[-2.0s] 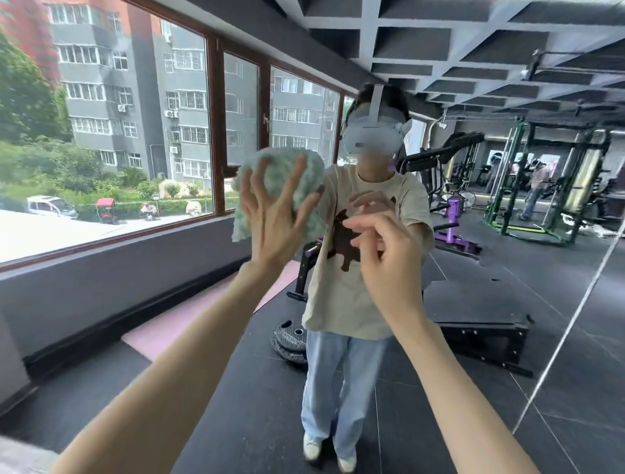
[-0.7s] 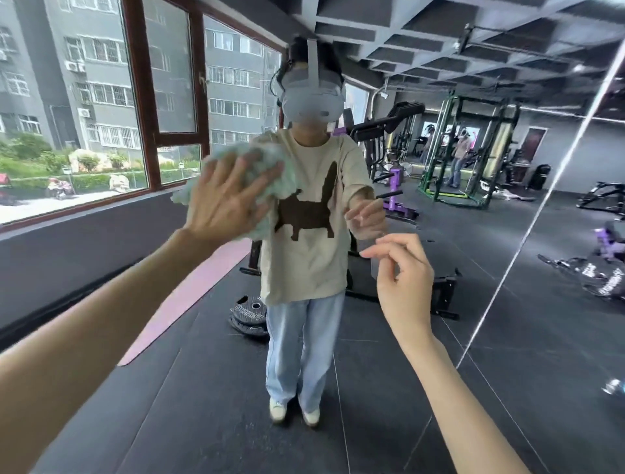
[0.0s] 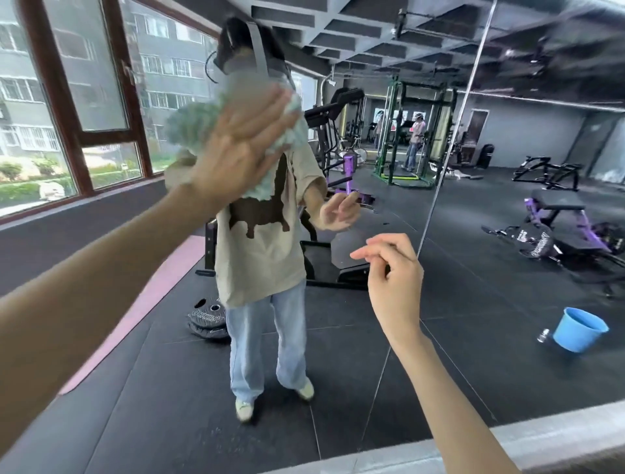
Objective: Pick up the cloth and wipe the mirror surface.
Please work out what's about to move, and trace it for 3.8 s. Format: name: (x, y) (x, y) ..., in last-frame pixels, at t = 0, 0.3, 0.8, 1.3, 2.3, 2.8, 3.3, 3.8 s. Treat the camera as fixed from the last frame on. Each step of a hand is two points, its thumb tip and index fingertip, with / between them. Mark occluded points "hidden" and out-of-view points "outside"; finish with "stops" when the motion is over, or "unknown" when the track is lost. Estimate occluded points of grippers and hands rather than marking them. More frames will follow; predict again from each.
light green cloth: (234, 135) (305, 296) (373, 193) (390, 111) (346, 343) (332, 372) (318, 367) (274, 336)
left hand: (288, 136)/(296, 101) (311, 304)/(347, 294) (388, 192)/(412, 167) (387, 113)/(435, 70) (356, 343)/(380, 337) (344, 376)/(366, 370) (340, 367)/(349, 345) (276, 339)/(278, 330)
right hand: (381, 255)/(357, 256) (394, 276)/(370, 280) (436, 293)/(414, 290) (443, 298)/(424, 296) (409, 343)/(391, 344) (387, 364)/(374, 364) (371, 360)/(360, 353) (302, 342)/(295, 334)

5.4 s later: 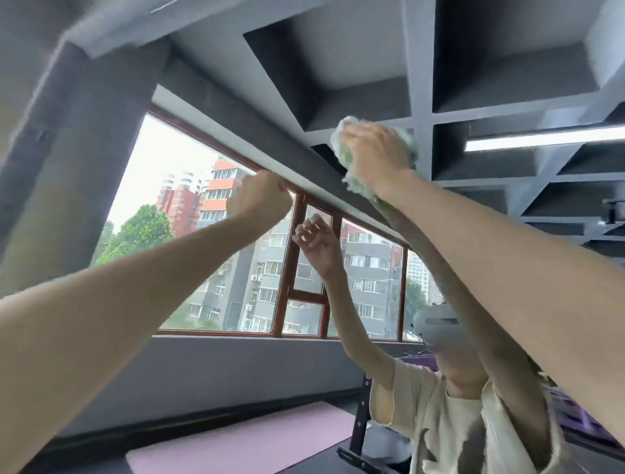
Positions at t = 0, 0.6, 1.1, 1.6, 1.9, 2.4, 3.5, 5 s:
light green cloth: (371, 156) (341, 187) (385, 166) (482, 197) (440, 308) (601, 206) (611, 145) outside
left hand: (272, 193)/(286, 197) (258, 206)/(270, 211) (276, 223)/(287, 228) (316, 236)/(324, 238) (344, 247)/(356, 251) (404, 242)/(416, 250) (465, 221)/(493, 236) (491, 438)/(517, 450)
right hand: (353, 154)/(341, 141) (315, 198)/(310, 178) (368, 162)/(356, 156) (463, 206)/(439, 195) (440, 320)/(408, 308) (577, 208)/(537, 189) (593, 150)/(553, 137) outside/(611, 352)

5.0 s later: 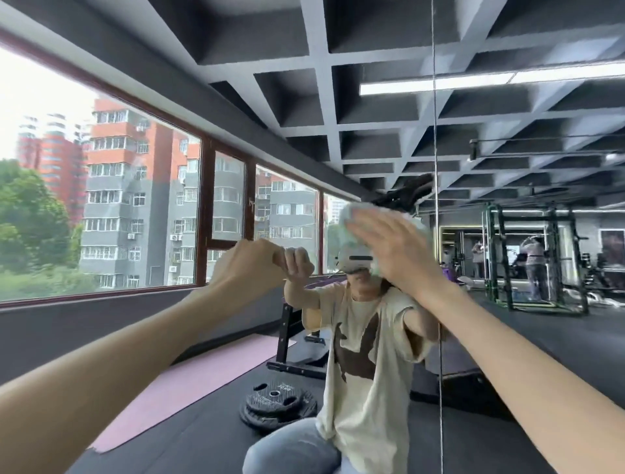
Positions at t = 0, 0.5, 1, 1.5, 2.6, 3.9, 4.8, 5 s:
light green cloth: (381, 235) (429, 258) (451, 276) (428, 387) (386, 350) (300, 288) outside outside
left hand: (270, 266)/(286, 271) (299, 301)/(317, 308) (309, 346)/(324, 351) (299, 388)/(323, 394) (270, 412)/(300, 410) (225, 375)/(251, 378) (263, 473)/(295, 467) outside
right hand: (383, 244)/(349, 219) (429, 269)/(401, 237) (442, 281)/(415, 254) (432, 389)/(397, 376) (388, 351)/(347, 342) (308, 301)/(270, 288) outside outside

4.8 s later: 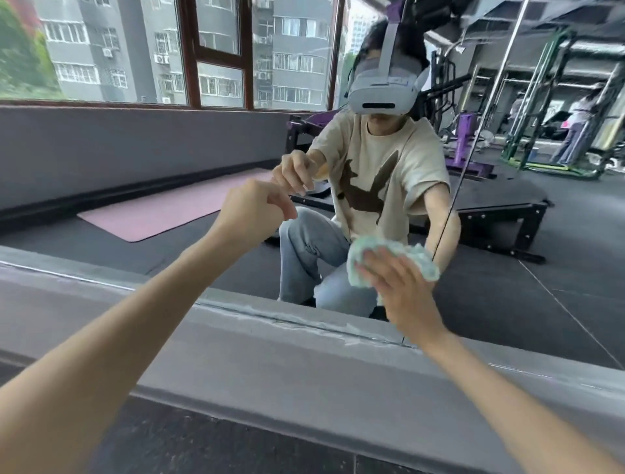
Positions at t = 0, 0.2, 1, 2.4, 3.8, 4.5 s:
light green cloth: (389, 264) (367, 305) (310, 10) outside outside outside
left hand: (259, 208)/(293, 210) (256, 217)/(293, 220) (155, 118)/(205, 126) outside outside outside
right hand: (393, 279)/(361, 258) (372, 311)/(340, 307) (318, 27)/outside outside outside outside

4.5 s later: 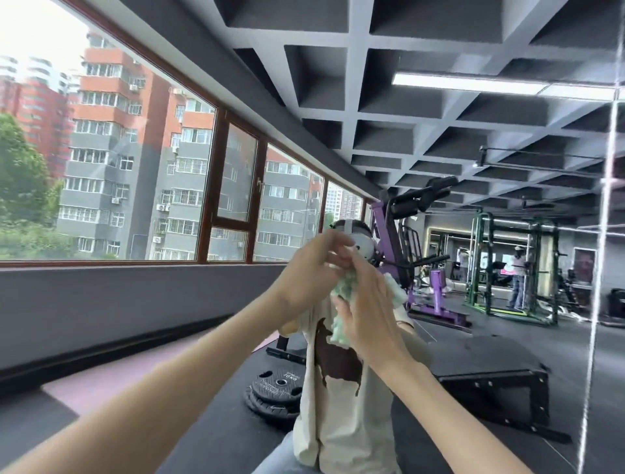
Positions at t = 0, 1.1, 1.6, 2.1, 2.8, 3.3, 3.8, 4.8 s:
light green cloth: (361, 298) (372, 238) (308, 181) (256, 161) (356, 328) (278, 303) (202, 309) (212, 410)
left hand: (330, 272)/(354, 248) (402, 257)/(396, 213) (331, 197)/(325, 155) (284, 154)/(266, 124) (342, 346)/(383, 325) (264, 319)/(296, 284) (209, 315)/(189, 272) (158, 438)/(176, 404)
right hand: (332, 290)/(344, 251) (449, 222)/(443, 191) (448, 239)/(438, 217) (410, 229)/(392, 210) (391, 226)/(375, 204) (361, 266)/(344, 248) (325, 279)/(306, 263) (216, 395)/(203, 354)

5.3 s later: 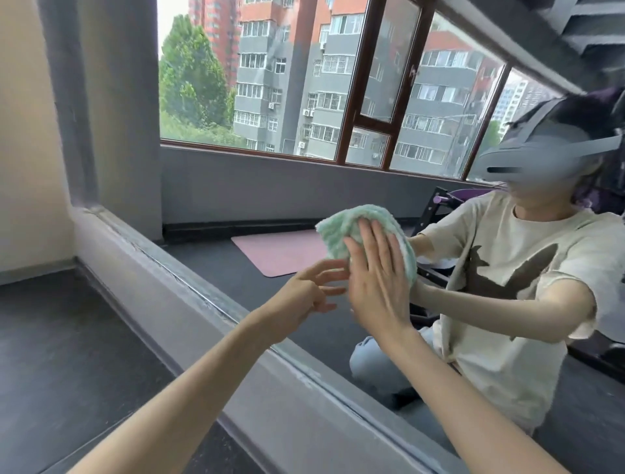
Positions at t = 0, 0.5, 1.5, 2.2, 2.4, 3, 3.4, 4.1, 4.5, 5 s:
light green cloth: (367, 244) (316, 307) (494, 166) (524, 306) (545, 321) (548, 295) (516, 443) (624, 418) outside outside
left hand: (316, 307)/(346, 273) (248, 303)/(274, 286) (338, 323)/(371, 319) outside outside outside outside outside outside outside
right hand: (355, 260)/(352, 230) (309, 336)/(297, 315) (482, 168)/(469, 127) (511, 313)/(475, 276) (516, 330)/(504, 284) (522, 302)/(517, 264) (525, 457)/(483, 427) (606, 427)/(558, 395) outside outside

